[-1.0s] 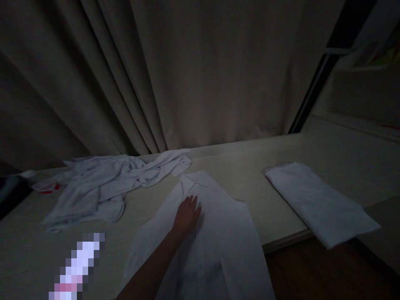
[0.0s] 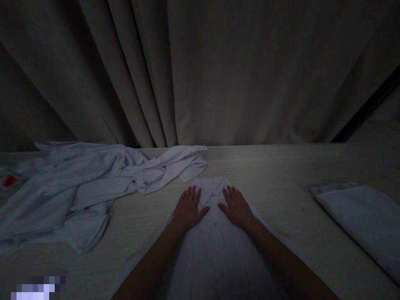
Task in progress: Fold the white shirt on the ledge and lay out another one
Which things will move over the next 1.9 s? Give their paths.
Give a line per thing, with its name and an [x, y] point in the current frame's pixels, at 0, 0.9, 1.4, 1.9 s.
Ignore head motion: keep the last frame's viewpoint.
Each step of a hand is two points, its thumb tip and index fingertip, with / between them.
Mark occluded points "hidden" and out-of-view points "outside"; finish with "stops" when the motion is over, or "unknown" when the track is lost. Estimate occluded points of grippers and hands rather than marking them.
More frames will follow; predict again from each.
white collared button-up shirt: [219, 262] outside stops

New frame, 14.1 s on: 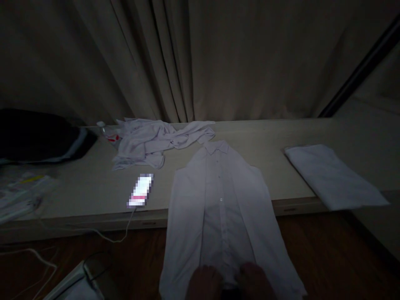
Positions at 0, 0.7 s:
left hand: [214, 285]/[217, 283] [210, 275]/[214, 275]
right hand: [240, 283]/[234, 280] [234, 273]/[231, 275]

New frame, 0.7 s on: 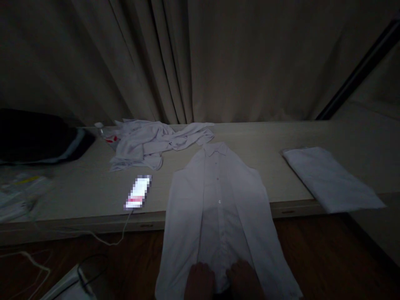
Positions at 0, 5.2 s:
white collared button-up shirt: [221, 214] [220, 183]
left hand: [207, 278]/[212, 278] [233, 192]/[230, 195]
right hand: [232, 276]/[229, 278] [256, 167]/[256, 167]

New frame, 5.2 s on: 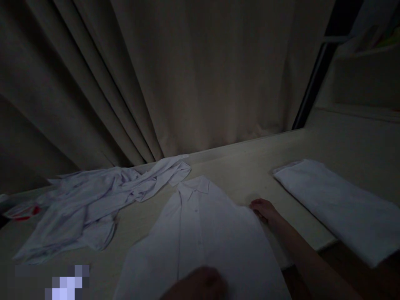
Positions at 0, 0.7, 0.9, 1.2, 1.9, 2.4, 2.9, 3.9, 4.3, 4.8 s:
white collared button-up shirt: [201, 258] [211, 237] [212, 238] [214, 237] [207, 243] [203, 249] [198, 250] [191, 248] [188, 247] [194, 248]
left hand: [224, 278]/[222, 281] [210, 182]/[211, 182] [213, 183]/[211, 181] [216, 184]/[211, 178] [229, 197]/[219, 183] [181, 216]/[177, 204] [179, 215]/[170, 203] [152, 264]/[145, 240] [163, 220]/[159, 207] [176, 200]/[179, 193]
right hand: [250, 206]/[250, 204] [253, 207]/[251, 210] [257, 209]/[256, 213] [260, 207]/[257, 206] [239, 228]/[240, 210] [212, 214]/[213, 198] [200, 212]/[203, 198] [172, 201]/[172, 191] [176, 194]/[179, 192] [178, 190]/[180, 191]

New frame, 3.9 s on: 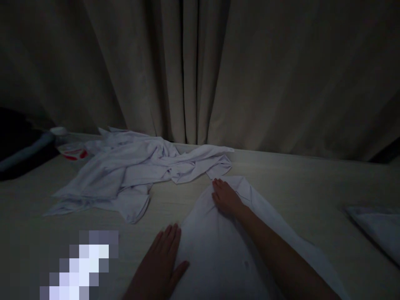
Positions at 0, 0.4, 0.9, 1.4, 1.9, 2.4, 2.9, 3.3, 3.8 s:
white collared button-up shirt: [241, 271] [238, 268] [239, 270] [245, 268] [246, 267] [243, 265] [247, 264] [246, 265] [244, 267]
left hand: [185, 264]/[184, 232] [206, 216]/[202, 197] [217, 195]/[220, 188] [215, 205]/[217, 200] [220, 192]/[220, 189] [251, 195]/[248, 196] [253, 192]/[250, 192] [241, 188]/[238, 187] [224, 191]/[223, 180]
right hand: [214, 194]/[213, 183] [217, 188]/[219, 186] [220, 183]/[220, 185] [228, 185]/[223, 183] [256, 195]/[249, 190] [255, 197]/[249, 192] [253, 199]/[248, 195] [252, 190]/[247, 186] [247, 192]/[245, 188]

